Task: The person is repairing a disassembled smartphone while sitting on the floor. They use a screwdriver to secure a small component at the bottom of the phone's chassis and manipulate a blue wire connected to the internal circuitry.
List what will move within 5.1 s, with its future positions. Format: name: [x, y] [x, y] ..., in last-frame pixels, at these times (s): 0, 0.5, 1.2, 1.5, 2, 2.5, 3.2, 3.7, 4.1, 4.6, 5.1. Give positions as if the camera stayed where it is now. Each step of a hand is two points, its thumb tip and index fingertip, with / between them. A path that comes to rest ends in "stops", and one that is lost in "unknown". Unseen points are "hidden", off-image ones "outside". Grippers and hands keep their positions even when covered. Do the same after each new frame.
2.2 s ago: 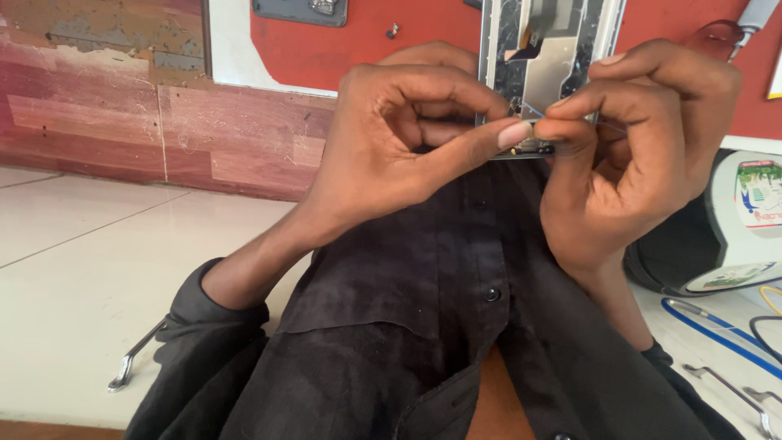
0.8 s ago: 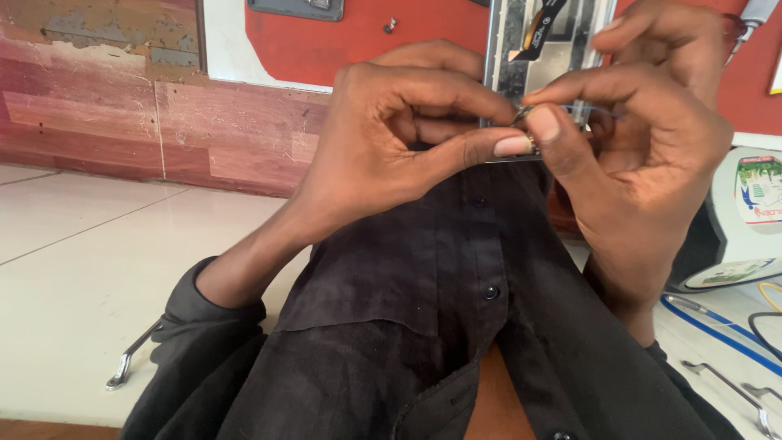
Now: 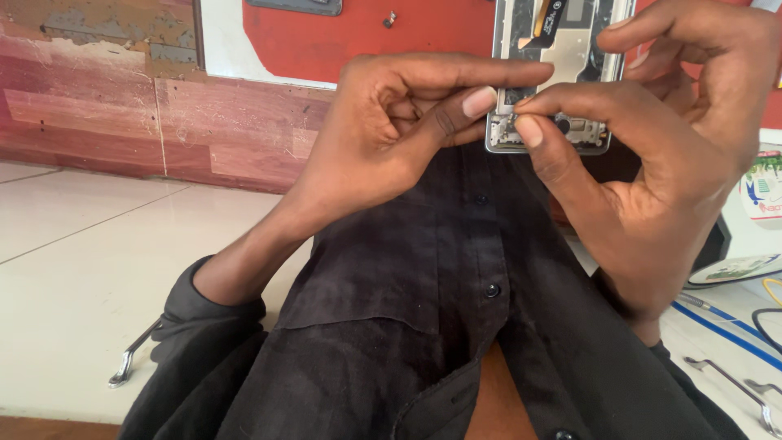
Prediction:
left hand: [483, 99]/[520, 85] [485, 114]/[522, 82] [488, 118]/[519, 88] [488, 120]/[519, 90] [486, 122]/[515, 93] [481, 120]/[512, 95] [477, 124]/[509, 97] [479, 135]/[512, 97] [475, 151]/[509, 95] [471, 148]/[500, 99] [468, 144]/[501, 94]
right hand: [523, 135]/[542, 111] [529, 140]/[535, 111] [528, 146]/[535, 117] [524, 142]/[535, 115] [527, 145]/[535, 113] [522, 130]/[539, 102] [531, 144]/[542, 116] [532, 147]/[539, 122] [525, 145]/[537, 119] [513, 135]/[528, 116] [511, 132]/[525, 114]

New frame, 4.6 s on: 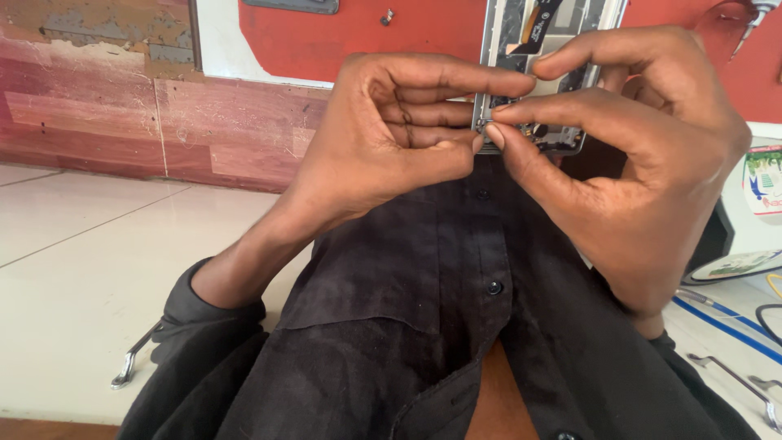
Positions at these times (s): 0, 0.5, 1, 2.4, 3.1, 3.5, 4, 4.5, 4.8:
smartphone chassis: [547, 44] [546, 42] [544, 45] [537, 49] [532, 50] [538, 47] [541, 40] stops
thin blue wire: hidden hidden hidden hidden [561, 125] [541, 140] [540, 142] [545, 140] [553, 141]
left hand: [467, 146]/[496, 96] [465, 142]/[498, 91] [470, 148]/[503, 92] [470, 141]/[495, 97] [472, 132]/[494, 64] [475, 130]/[505, 43] [464, 143]/[516, 49] [461, 137]/[512, 40] [461, 139]/[499, 54]
right hand: [511, 132]/[525, 113] [508, 130]/[522, 111] [516, 133]/[525, 106] [500, 134]/[513, 114] [487, 119]/[558, 47] [481, 115]/outside [485, 112]/outside [486, 120]/outside [487, 115]/outside

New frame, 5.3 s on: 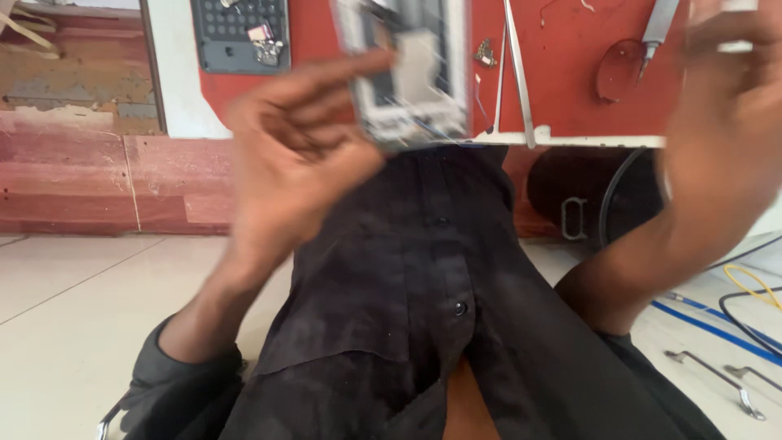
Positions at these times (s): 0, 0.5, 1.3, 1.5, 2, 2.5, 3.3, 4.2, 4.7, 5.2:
smartphone chassis: [406, 51] [133, 13] [194, 3] [213, 1] [262, 2] [376, 3] [410, 13] stops
thin blue wire: [430, 130] [371, 79] outside outside outside [425, 55] hidden hidden hidden hidden
silver precision screwdriver: [660, 22] outside outside outside outside outside [506, 86] stops
left hand: [366, 140]/[370, 60] [100, 40]/outside [152, 32]/outside [170, 37]/outside [233, 47]/outside [355, 84]/outside [383, 132]/[378, 24] [385, 134]/[381, 26] [386, 136]/[381, 30] [390, 128]/[384, 31]
right hand: [670, 67]/[699, 26] [693, 12]/outside outside outside outside [500, 23]/outside [468, 104]/outside [460, 97]/outside [462, 117]/[630, 21] [461, 105]/[640, 4]

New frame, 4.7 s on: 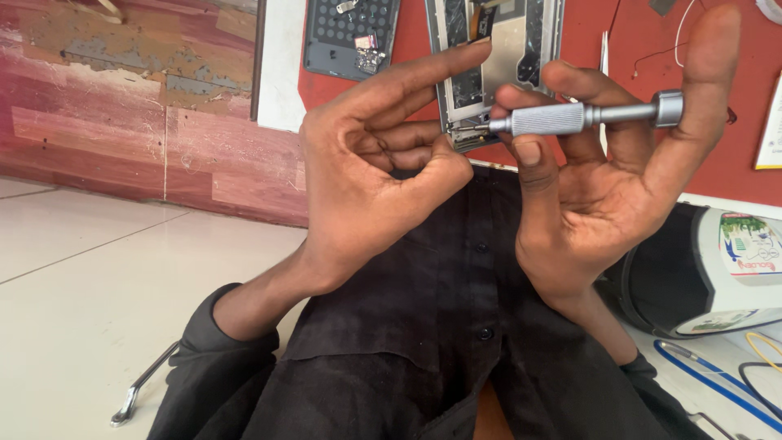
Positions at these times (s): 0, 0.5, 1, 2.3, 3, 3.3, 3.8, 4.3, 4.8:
smartphone chassis: [495, 44] [495, 45] [493, 43] [494, 43] [492, 42] [482, 42] stops
silver precision screwdriver: [561, 119] [561, 119] [559, 124] [552, 144] [544, 152] [505, 151] [515, 142] [516, 138] [513, 134]
left hand: [450, 151]/[464, 54] [455, 145]/[467, 55] [453, 144]/[464, 59] [450, 149]/[461, 69] [451, 145]/[459, 63] [444, 140]/[454, 62] [452, 144]/[459, 63] [467, 144]/[461, 52] [470, 147]/[463, 55]
right hand: [520, 143]/[700, 77] [522, 132]/[710, 62] [521, 136]/[716, 70] [518, 152]/[707, 100] [517, 157]/[664, 109] [518, 153]/[573, 115] [537, 141]/[595, 99] [519, 141]/[561, 99] [509, 143]/[541, 101]

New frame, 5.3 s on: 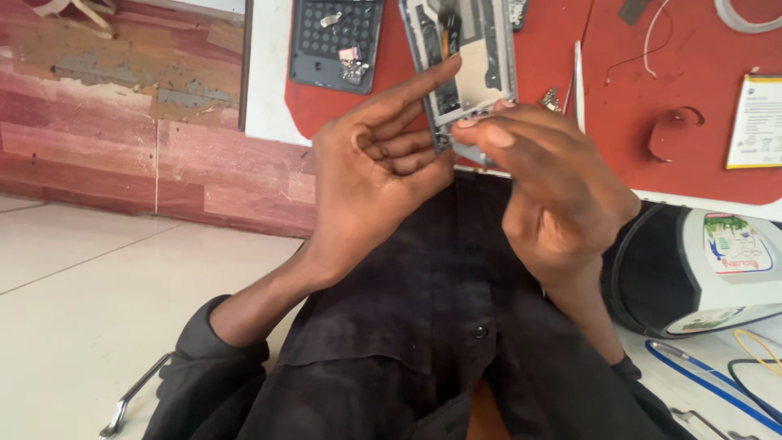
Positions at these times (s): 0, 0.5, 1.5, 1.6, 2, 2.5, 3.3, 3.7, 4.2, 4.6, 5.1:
smartphone chassis: [458, 49] [471, 49] [476, 41] [476, 42] [513, 68] [591, 86] [532, 78] [532, 84] [534, 84] [522, 79] [514, 76]
thin blue wire: hidden hidden [518, 143] [522, 145] [534, 170] [597, 209] [556, 172] [563, 156] [574, 148] [556, 140] [545, 150]
silver precision screwdriver: [474, 150] [569, 127] [755, 81] outside hidden hidden hidden hidden hidden hidden hidden
left hand: [450, 157]/[448, 64] [459, 158]/[454, 67] [457, 150]/[456, 55] [456, 152]/[455, 55] [475, 182]/[483, 87] [506, 212]/[533, 123] [476, 154]/[497, 104] [474, 156]/[494, 112] [487, 162]/[501, 110] [481, 153]/[489, 106] [479, 141]/[448, 50]
right hand: [524, 135]/[506, 120] [472, 147]/[477, 138] [741, 106]/[754, 88] [779, 100]/outside outside outside [579, 168]/[590, 167] [566, 149]/[597, 137] [572, 150]/[611, 109] [557, 149]/[577, 129] [536, 152]/[578, 96]

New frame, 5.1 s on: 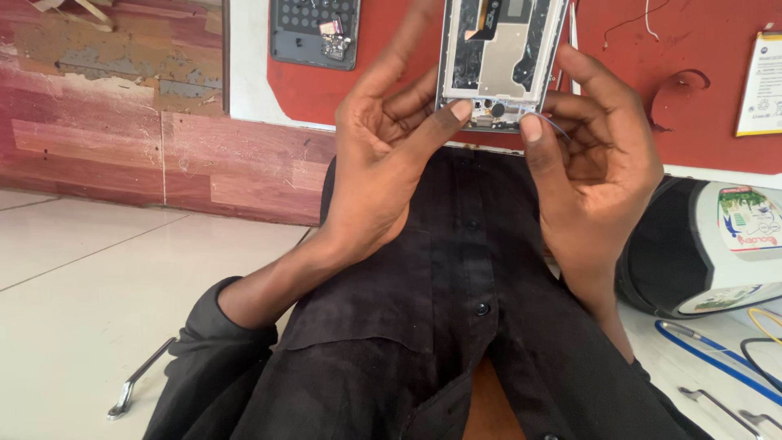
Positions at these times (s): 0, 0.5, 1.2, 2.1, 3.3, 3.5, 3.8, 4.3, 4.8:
smartphone chassis: [501, 37] [501, 41] [499, 45] [493, 60] [498, 75] [444, 62] [402, 38] [363, 25] [387, 30]
thin blue wire: [538, 117] [532, 122] [528, 123] [522, 106] [556, 111] [518, 85] hidden hidden hidden
small black speaker module: hidden hidden hidden hidden hidden hidden hidden [474, 55] [516, 71]
left hand: [465, 109]/[430, 11] [458, 108]/[441, 40] [455, 113]/[442, 38] [465, 130]/[435, 45] [464, 145]/[452, 51] [423, 126]/[400, 32] [383, 79]/outside [321, 44]/outside [341, 41]/outside
right hand: [527, 120]/[572, 57] [519, 122]/[565, 66] [519, 126]/[535, 97] [513, 122]/[526, 110] [644, 86]/[663, 58] [715, 90]/[729, 56] [563, 102]/[585, 78] [472, 70]/[487, 45] [528, 80]/[536, 37]

